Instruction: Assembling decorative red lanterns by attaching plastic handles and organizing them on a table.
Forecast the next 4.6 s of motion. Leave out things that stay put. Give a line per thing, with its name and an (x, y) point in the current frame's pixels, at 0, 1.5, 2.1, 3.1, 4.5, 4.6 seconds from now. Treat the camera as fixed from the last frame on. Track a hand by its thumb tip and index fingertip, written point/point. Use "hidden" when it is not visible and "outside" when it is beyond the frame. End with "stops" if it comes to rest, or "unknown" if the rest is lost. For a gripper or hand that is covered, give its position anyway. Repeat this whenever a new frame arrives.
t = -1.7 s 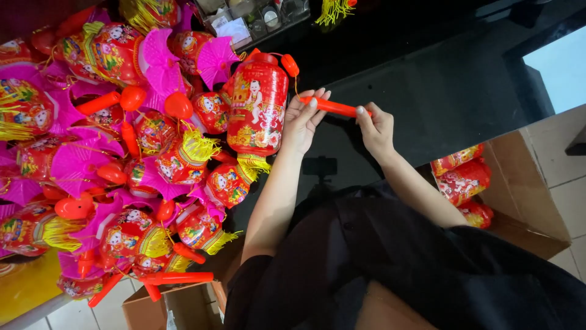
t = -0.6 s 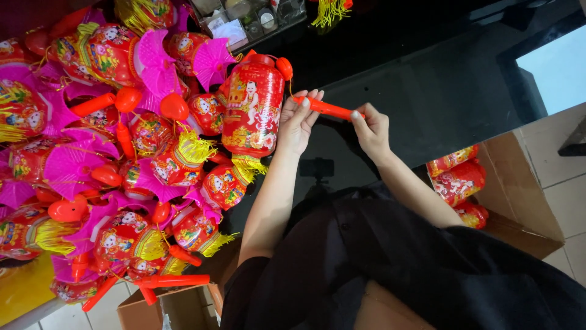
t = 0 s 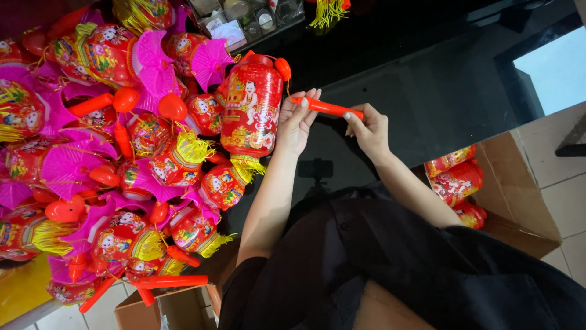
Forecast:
red plastic tube handle: (333, 110) (335, 113) (306, 146) (316, 140) (324, 129) (316, 129)
left hand: (305, 101)/(304, 94) (303, 100)/(304, 94) (297, 98)/(302, 91) (305, 99)/(310, 103) (308, 102)/(318, 106) (306, 103)/(319, 106)
right hand: (346, 114)/(348, 112) (340, 120)/(347, 113) (312, 155)/(303, 158) (313, 149)/(310, 138) (320, 138)/(322, 124) (314, 136)/(312, 128)

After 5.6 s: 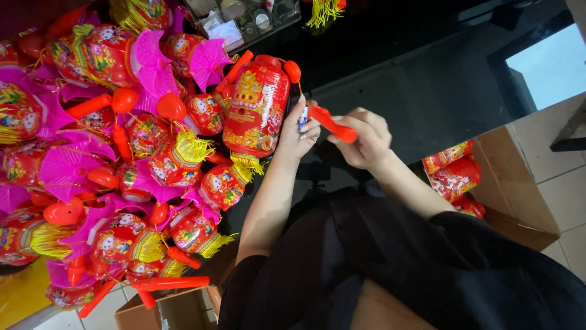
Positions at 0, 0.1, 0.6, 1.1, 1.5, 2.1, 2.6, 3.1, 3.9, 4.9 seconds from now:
red plastic tube handle: (333, 125) (338, 128) (318, 132) (325, 121) (332, 125) (327, 116) (333, 116) (329, 112) (322, 37) (329, 94)
blue and white AA battery: (303, 116) (305, 118) (300, 121) (307, 123) (304, 118) (310, 121) (315, 123) (310, 119) (296, 112) (304, 103)
left hand: (303, 97)/(314, 106) (304, 97)/(314, 107) (303, 95)/(315, 105) (308, 101)/(311, 98) (302, 99)/(310, 94) (308, 96)/(312, 93) (315, 100)/(316, 95) (309, 100)/(309, 87) (288, 90)/(299, 96) (302, 97)/(303, 91)
right hand: (329, 135)/(333, 119) (336, 143)/(343, 122) (315, 142)/(316, 128) (311, 127)/(323, 94) (319, 136)/(325, 101) (321, 131)/(326, 102) (319, 116)/(320, 110) (315, 114)/(316, 110) (309, 39)/(314, 22) (324, 100)/(321, 86)

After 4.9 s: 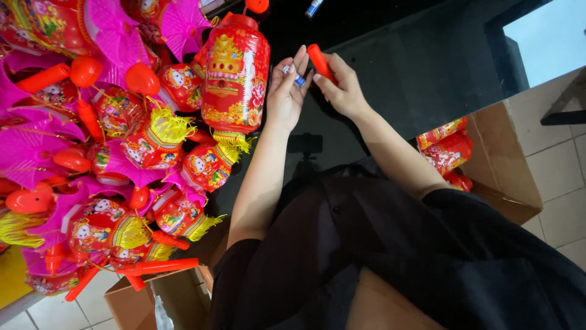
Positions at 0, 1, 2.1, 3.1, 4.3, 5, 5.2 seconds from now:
red plastic tube handle: (321, 66) (339, 0) (325, 37) (304, 83) (314, 57) (317, 67) (317, 70)
blue and white AA battery: (294, 75) (322, 11) hidden (325, 20) stops
left hand: (292, 69)/(292, 62) outside (308, 60)/(305, 56) (304, 58)/(296, 47) (289, 49)/(289, 44) (277, 46)/(283, 44) (276, 43)/(283, 44)
right hand: (316, 73)/(313, 57) (331, 1)/outside (306, 48)/(310, 32) (313, 68)/(310, 69) (326, 69)/(333, 56) (328, 78)/(318, 61) (326, 78)/(319, 64)

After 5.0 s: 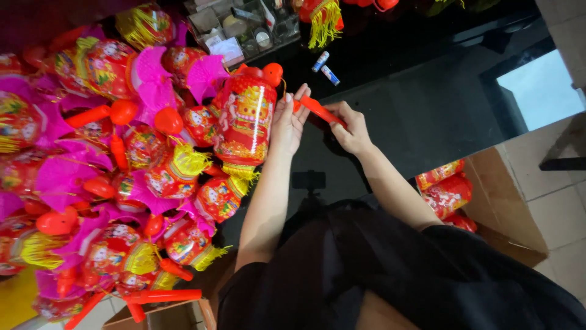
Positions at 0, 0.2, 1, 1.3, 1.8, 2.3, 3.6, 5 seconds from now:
left hand: (289, 95)/(294, 93) (288, 93)/(294, 94) (292, 95)/(295, 94) (297, 96)/(298, 90) (301, 97)/(299, 88) (296, 96)/(299, 87) (303, 100)/(299, 88) (311, 103)/(305, 91)
right hand: (333, 123)/(324, 108) (331, 122)/(325, 111) (318, 123)/(318, 113) (318, 120)/(320, 112) (320, 118)/(322, 108) stops

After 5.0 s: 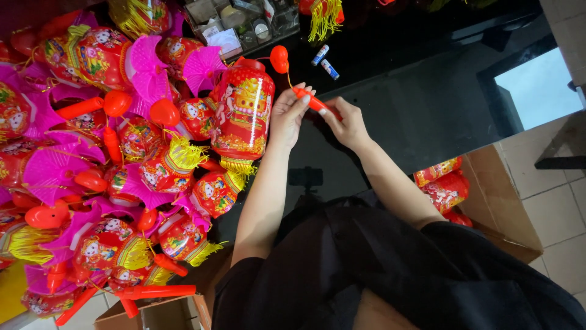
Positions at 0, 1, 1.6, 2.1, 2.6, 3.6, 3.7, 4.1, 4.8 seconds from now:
red cylindrical lantern with yellow tassel: (243, 110) (243, 110) (243, 110) (243, 110) (243, 110) (243, 110) (243, 110) (250, 113) (269, 98)
red plastic tube handle: (320, 106) (319, 105) (319, 106) (319, 106) (319, 106) (320, 108) (322, 109) (337, 109) (352, 104)
left hand: (310, 98)/(304, 84) (309, 97)/(304, 85) (309, 97)/(304, 85) (309, 97)/(304, 85) (310, 98)/(305, 85) (311, 101)/(308, 86) (314, 102)/(310, 86) (328, 106)/(321, 89) (287, 131)/(242, 92)
right hand: (322, 111)/(323, 106) (321, 107)/(318, 105) (321, 105)/(317, 102) (320, 107)/(319, 104) (319, 108)/(320, 104) (322, 110)/(319, 104) (326, 109)/(318, 109) (339, 101)/(326, 105) (349, 97)/(338, 91)

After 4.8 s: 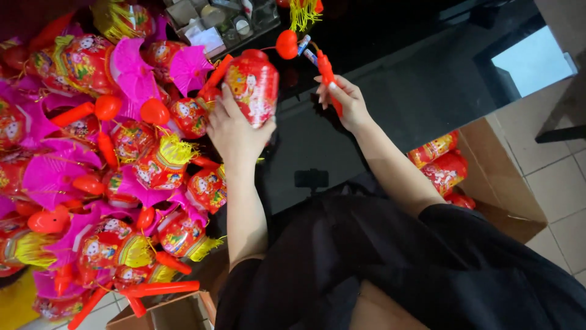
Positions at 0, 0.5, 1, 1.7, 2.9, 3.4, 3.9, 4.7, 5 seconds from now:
red cylindrical lantern with yellow tassel: (249, 90) (330, 122) (480, 171) (465, 200) (478, 194) hidden hidden hidden hidden
red plastic tube handle: (332, 90) (363, 121) (504, 184) (469, 228) hidden hidden hidden hidden hidden
left hand: (271, 122)/(221, 86) (325, 156)/(301, 122) (451, 175)/(455, 134) (441, 222)/(450, 199) (435, 194)/(449, 178) (331, 83)/(324, 67) (335, 81)/(322, 64) (339, 75)/(326, 61) (339, 77)/(319, 57)
right hand: (329, 83)/(318, 78) (345, 145)/(349, 101) (485, 191)/(501, 166) (476, 205)/(481, 205) (483, 178)/(515, 182) unknown

